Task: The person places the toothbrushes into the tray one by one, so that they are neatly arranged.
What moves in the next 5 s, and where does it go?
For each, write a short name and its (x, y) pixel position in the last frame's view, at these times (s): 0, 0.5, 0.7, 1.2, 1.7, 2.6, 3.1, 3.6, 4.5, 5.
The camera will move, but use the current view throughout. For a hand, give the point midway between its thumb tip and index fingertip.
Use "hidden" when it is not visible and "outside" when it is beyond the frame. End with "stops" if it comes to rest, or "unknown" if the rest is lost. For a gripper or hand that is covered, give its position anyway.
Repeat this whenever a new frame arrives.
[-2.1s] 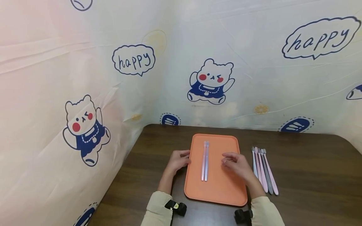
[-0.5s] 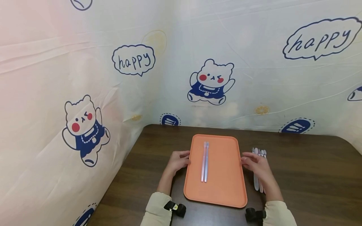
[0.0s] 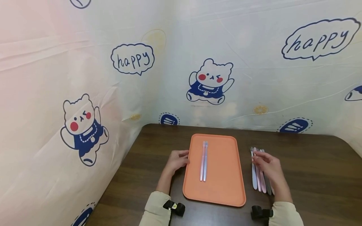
light pink toothbrush: (269, 173) (269, 173) (269, 173) (269, 173) (268, 170) (269, 170) (271, 169) (270, 167) (256, 163) (250, 163)
right hand: (250, 155) (264, 159) (267, 162) (266, 169) (265, 168) (265, 168) (266, 167) (265, 164) (251, 161) (245, 162)

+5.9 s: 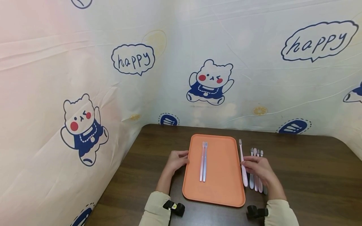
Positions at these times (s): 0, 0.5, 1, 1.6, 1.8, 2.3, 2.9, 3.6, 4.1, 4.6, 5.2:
light pink toothbrush: (243, 163) (237, 162) (231, 163) (226, 163) (224, 163) (220, 165) (215, 162) (211, 162) (209, 162) stops
right hand: (237, 161) (232, 160) (226, 160) (220, 160) (219, 160) (215, 163) (210, 160) (206, 160) stops

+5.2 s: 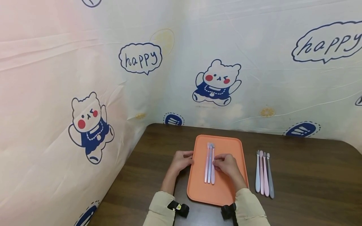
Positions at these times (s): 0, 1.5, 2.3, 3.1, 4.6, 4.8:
right hand: (209, 161) (220, 161) (227, 160) (250, 159) (269, 170) (268, 172)

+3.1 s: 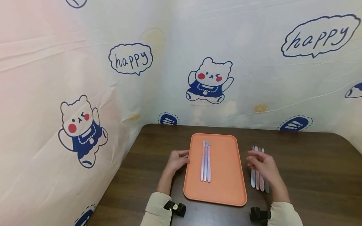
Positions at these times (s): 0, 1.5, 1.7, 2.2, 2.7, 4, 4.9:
gray toothbrush: (265, 173) (265, 173) (265, 173) (264, 170) (264, 170) (266, 167) (253, 163)
right hand: (244, 156) (263, 166) (263, 168) (261, 170) (261, 170) (261, 166) (248, 163)

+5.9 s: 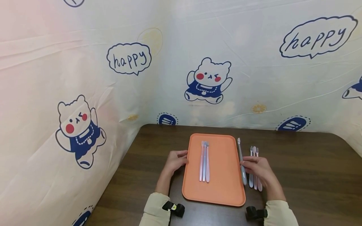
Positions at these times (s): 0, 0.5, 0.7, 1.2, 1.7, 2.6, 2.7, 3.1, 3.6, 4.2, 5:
gray toothbrush: (242, 161) (239, 161) (238, 160) (235, 161) (232, 161) (226, 162) (226, 162) (225, 162) (221, 162) (216, 162) (213, 162)
right hand: (237, 161) (234, 161) (233, 161) (230, 161) (228, 159) (221, 160) (221, 161) (220, 161) (216, 161) (211, 161) (208, 161)

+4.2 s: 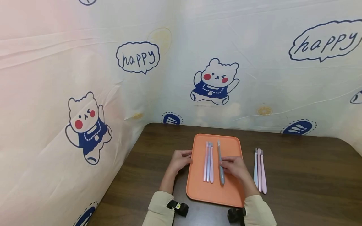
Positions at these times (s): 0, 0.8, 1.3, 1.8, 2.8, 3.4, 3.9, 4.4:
right hand: (215, 161) (213, 161) (212, 162) (211, 161) (214, 161) (220, 159) (222, 159) (224, 159)

